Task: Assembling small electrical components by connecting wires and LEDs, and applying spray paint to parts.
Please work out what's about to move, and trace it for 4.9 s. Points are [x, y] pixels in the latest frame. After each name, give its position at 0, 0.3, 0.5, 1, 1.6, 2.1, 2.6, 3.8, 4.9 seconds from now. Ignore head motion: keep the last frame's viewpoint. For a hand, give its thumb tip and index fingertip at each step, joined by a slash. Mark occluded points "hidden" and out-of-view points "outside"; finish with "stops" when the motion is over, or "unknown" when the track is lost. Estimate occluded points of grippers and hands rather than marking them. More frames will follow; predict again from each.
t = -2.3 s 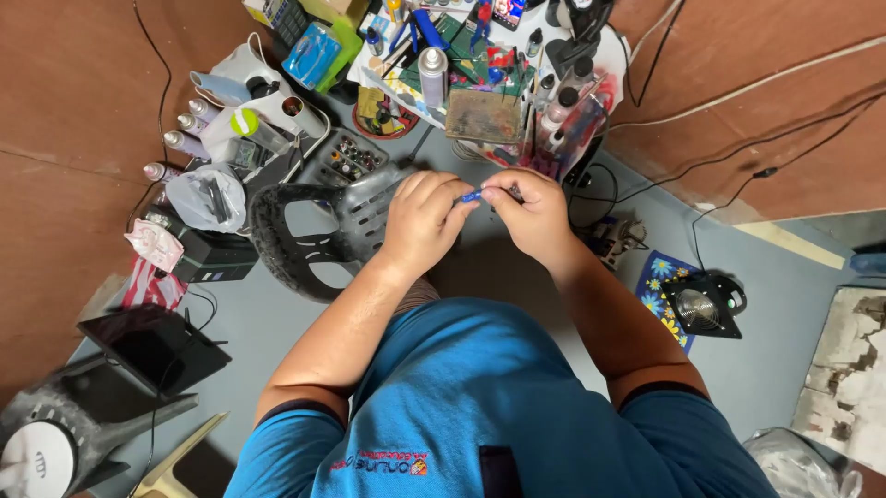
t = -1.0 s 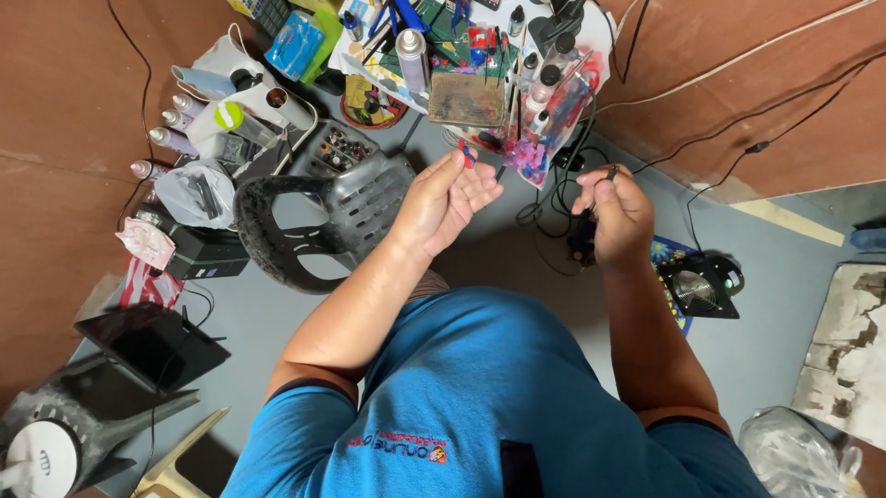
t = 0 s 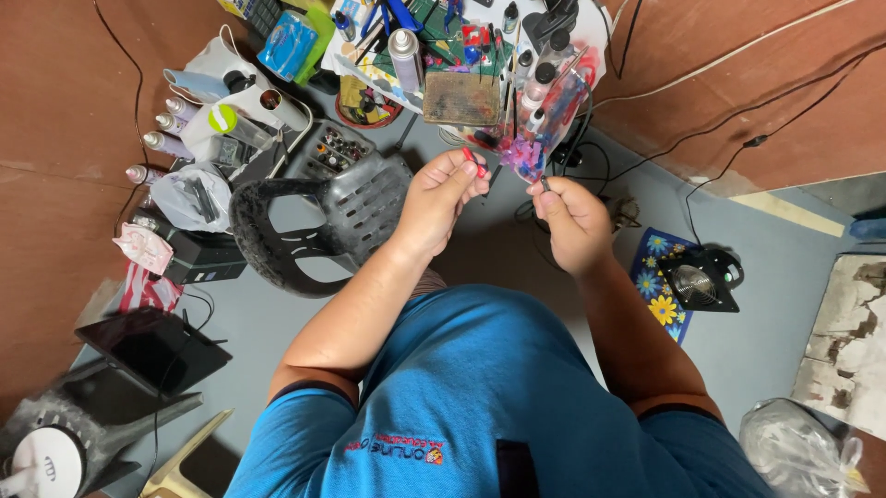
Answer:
small red and blue figure part: [475, 163] [484, 170] [489, 175] [493, 193] [490, 193] [487, 188] [486, 191] [476, 171] [488, 153]
thin black holding rod: [544, 184] [545, 185] [562, 182] [598, 187] [575, 194] [604, 186] [589, 193] [529, 210] [490, 192]
left hand: [471, 164]/[481, 162] [482, 176]/[487, 165] [487, 182]/[491, 169] [495, 193]/[503, 186] [493, 196]/[497, 187] [484, 190]/[491, 182] [485, 193]/[490, 185] [477, 176]/[472, 154] [490, 210]/[489, 207]
right hand: [544, 191]/[529, 192] [544, 191]/[528, 196] [561, 183]/[544, 188] [601, 187]/[581, 186] [579, 187]/[570, 185] [672, 184]/[657, 182] [642, 191]/[634, 192] [541, 222]/[538, 221] [486, 215]/[486, 213]

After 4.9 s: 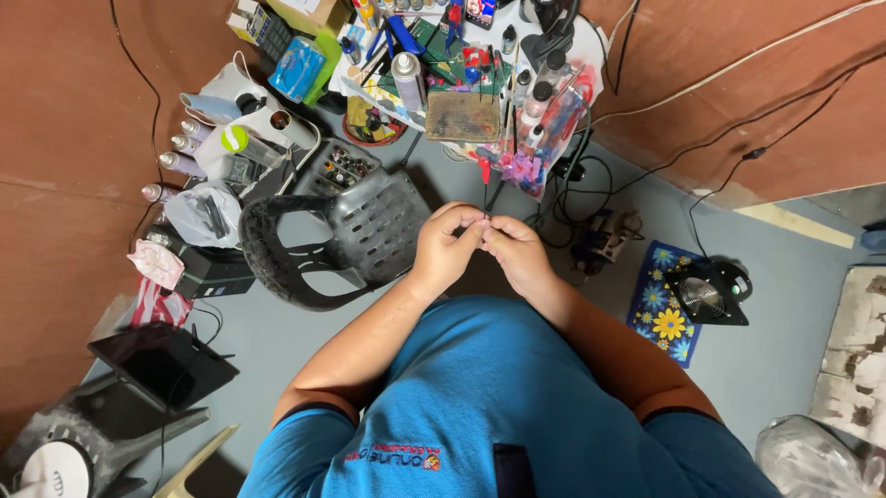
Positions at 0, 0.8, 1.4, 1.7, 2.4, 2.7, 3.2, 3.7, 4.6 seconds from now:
small red and blue figure part: [483, 167] [343, 174] [333, 118] [347, 111] [291, 91] [254, 95] [253, 118] [349, 77] [861, 375]
thin black holding rod: [486, 205] [343, 210] [319, 152] [326, 143] [270, 129] [230, 127] [223, 133] [320, 110] [748, 364]
lavender spray can: [408, 82] [408, 82] [408, 82] [408, 82] [408, 82] [407, 76] [412, 74] [468, 109] outside
left hand: [485, 222]/[484, 219] [350, 210]/[352, 210] [326, 156]/[323, 151] [333, 149]/[329, 143] [269, 136]/[268, 138] [225, 131]/[229, 141] [219, 130]/[218, 136] [307, 121]/[309, 122] [693, 368]/[693, 361]
right hand: [483, 228]/[483, 225] [387, 201]/[379, 184] [316, 142]/[317, 143] [326, 130]/[332, 126] [388, 86]/[428, 36] [389, 90]/[423, 42] [396, 82]/[416, 50] [462, 110]/[508, 54] outside

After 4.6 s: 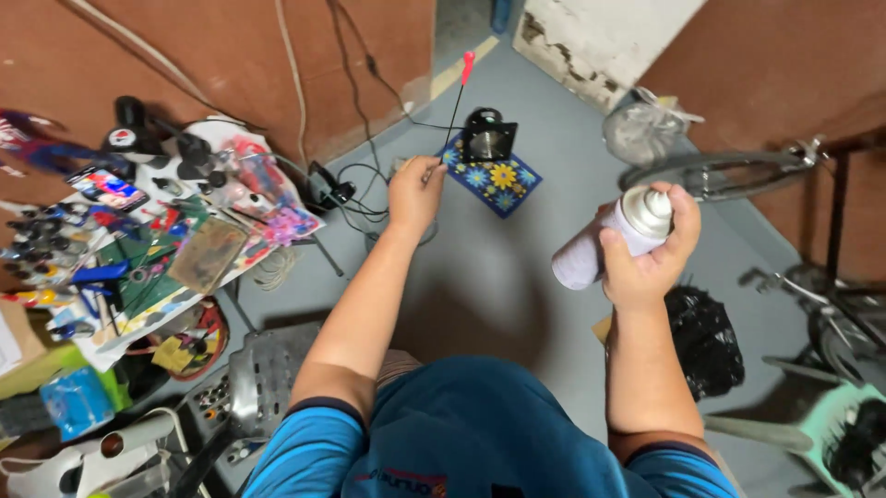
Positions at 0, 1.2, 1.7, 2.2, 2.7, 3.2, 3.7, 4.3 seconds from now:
small red and blue figure part: [468, 65] [614, 56] [611, 49] [628, 39] [627, 29] [633, 30] [634, 11] [638, 13]
thin black holding rod: [448, 129] [576, 113] [574, 107] [587, 98] [591, 91] [597, 90] [602, 80] [607, 83]
lavender spray can: [612, 239] [671, 170] [672, 165] [671, 173] [653, 206] [636, 216] [648, 217] [664, 215]
left hand: [443, 166]/[439, 163] [551, 149]/[550, 156] [554, 143]/[546, 152] [567, 136]/[563, 135] [570, 130]/[574, 126] [575, 132]/[581, 129] [583, 124]/[589, 123] [592, 123]/[598, 122]
right hand: [600, 222]/[674, 189] [655, 156]/[727, 118] [659, 145]/[732, 105] [659, 149]/[731, 115] [640, 184]/[705, 151] [620, 202]/[679, 162] [633, 203]/[703, 167] [653, 191]/[729, 164]

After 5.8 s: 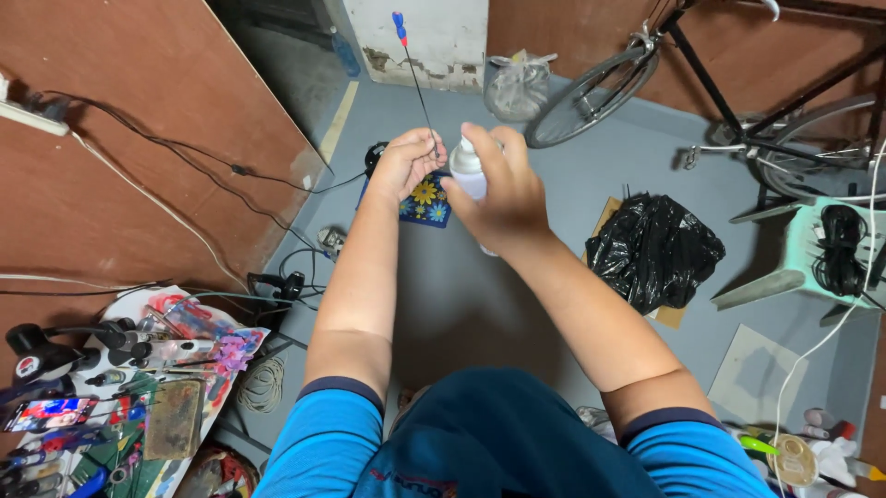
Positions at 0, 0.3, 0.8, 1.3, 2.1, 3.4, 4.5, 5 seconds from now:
small red and blue figure part: [400, 28] [401, 36] [406, 83] [408, 87] [381, 42] [183, 402] outside outside
thin black holding rod: [421, 94] [420, 100] [414, 132] [410, 136] [380, 105] [215, 414] outside outside
lavender spray can: [473, 187] [495, 186] [511, 164] [507, 180] [479, 179] [385, 327] [174, 319] [172, 320]
left hand: [436, 140]/[442, 139] [435, 147]/[440, 145] [421, 166]/[427, 163] [414, 169]/[413, 164] [385, 145]/[382, 146] [224, 422]/[221, 422] outside [110, 491]/[106, 493]
right hand: [451, 181]/[467, 126] [470, 176]/[496, 123] [482, 160]/[510, 91] [480, 171]/[502, 104] [453, 165]/[471, 101] [374, 336]/[354, 289] [171, 327]/[134, 301] [173, 335]/[132, 304]

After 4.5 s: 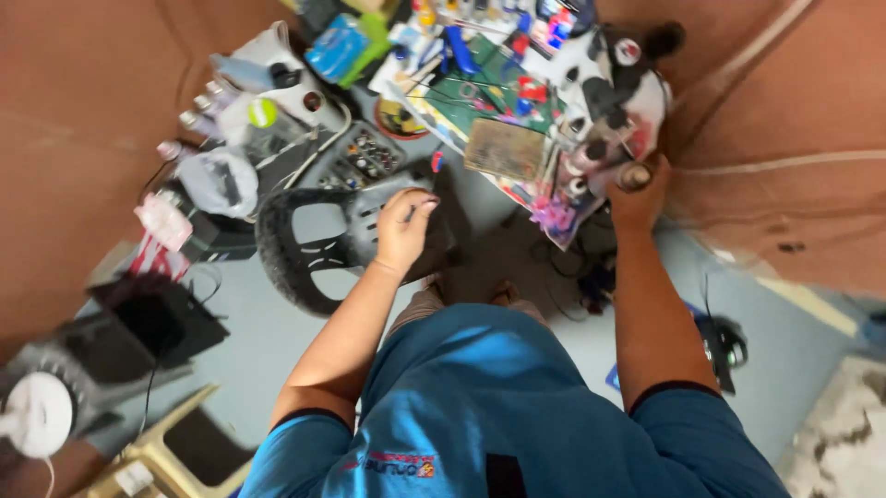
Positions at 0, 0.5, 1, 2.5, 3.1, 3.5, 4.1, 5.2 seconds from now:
small red and blue figure part: [436, 160] [458, 173] [493, 163] [559, 179] [577, 195] [599, 184] [604, 176] [599, 172]
thin black holding rod: [432, 190] [458, 195] [478, 189] [532, 187] [545, 200] [573, 194] [581, 183] [578, 180]
left hand: [433, 198]/[434, 197] [470, 196]/[468, 195] [484, 186]/[484, 184] [511, 177]/[512, 171] [515, 188]/[522, 180] [478, 207]/[484, 197] [418, 249]/[422, 242] [467, 192]/[475, 169]
right hand: [614, 178]/[663, 150] [603, 177]/[661, 145] [626, 207]/[639, 200] [512, 173]/[513, 175] [517, 190]/[522, 188] [539, 177]/[546, 186] [548, 172]/[551, 174] [548, 168]/[550, 170]

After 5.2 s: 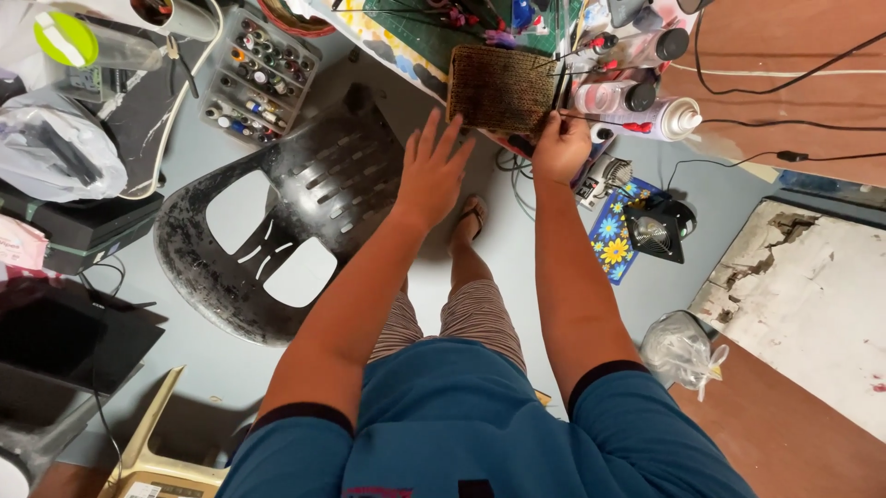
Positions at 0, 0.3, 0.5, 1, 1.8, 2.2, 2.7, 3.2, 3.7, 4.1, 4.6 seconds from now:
rod with purple part: hidden hidden hidden hidden [504, 36] [504, 36] [504, 36] [504, 36] [504, 36] [496, 23] [545, 205]
left hand: [460, 169]/[472, 141] [462, 147]/[472, 121] [463, 147]/[472, 122] [465, 149]/[473, 122] [451, 106]/[450, 96] [429, 40]/[427, 38] [420, 26]/[430, 20] [420, 15]/[427, 13] [398, 23]/[411, 3] [421, 44]/[411, 42] [451, 257]/[435, 258]
right hand: [557, 112]/[559, 114] [557, 111]/[557, 113] [556, 109]/[558, 110] [557, 109]/[559, 109] [532, 160]/[542, 156] [512, 255]/[510, 247] [537, 261]/[534, 254] [539, 258]/[537, 250] [530, 252]/[534, 263] [525, 254]/[523, 247] [559, 204]/[565, 186]

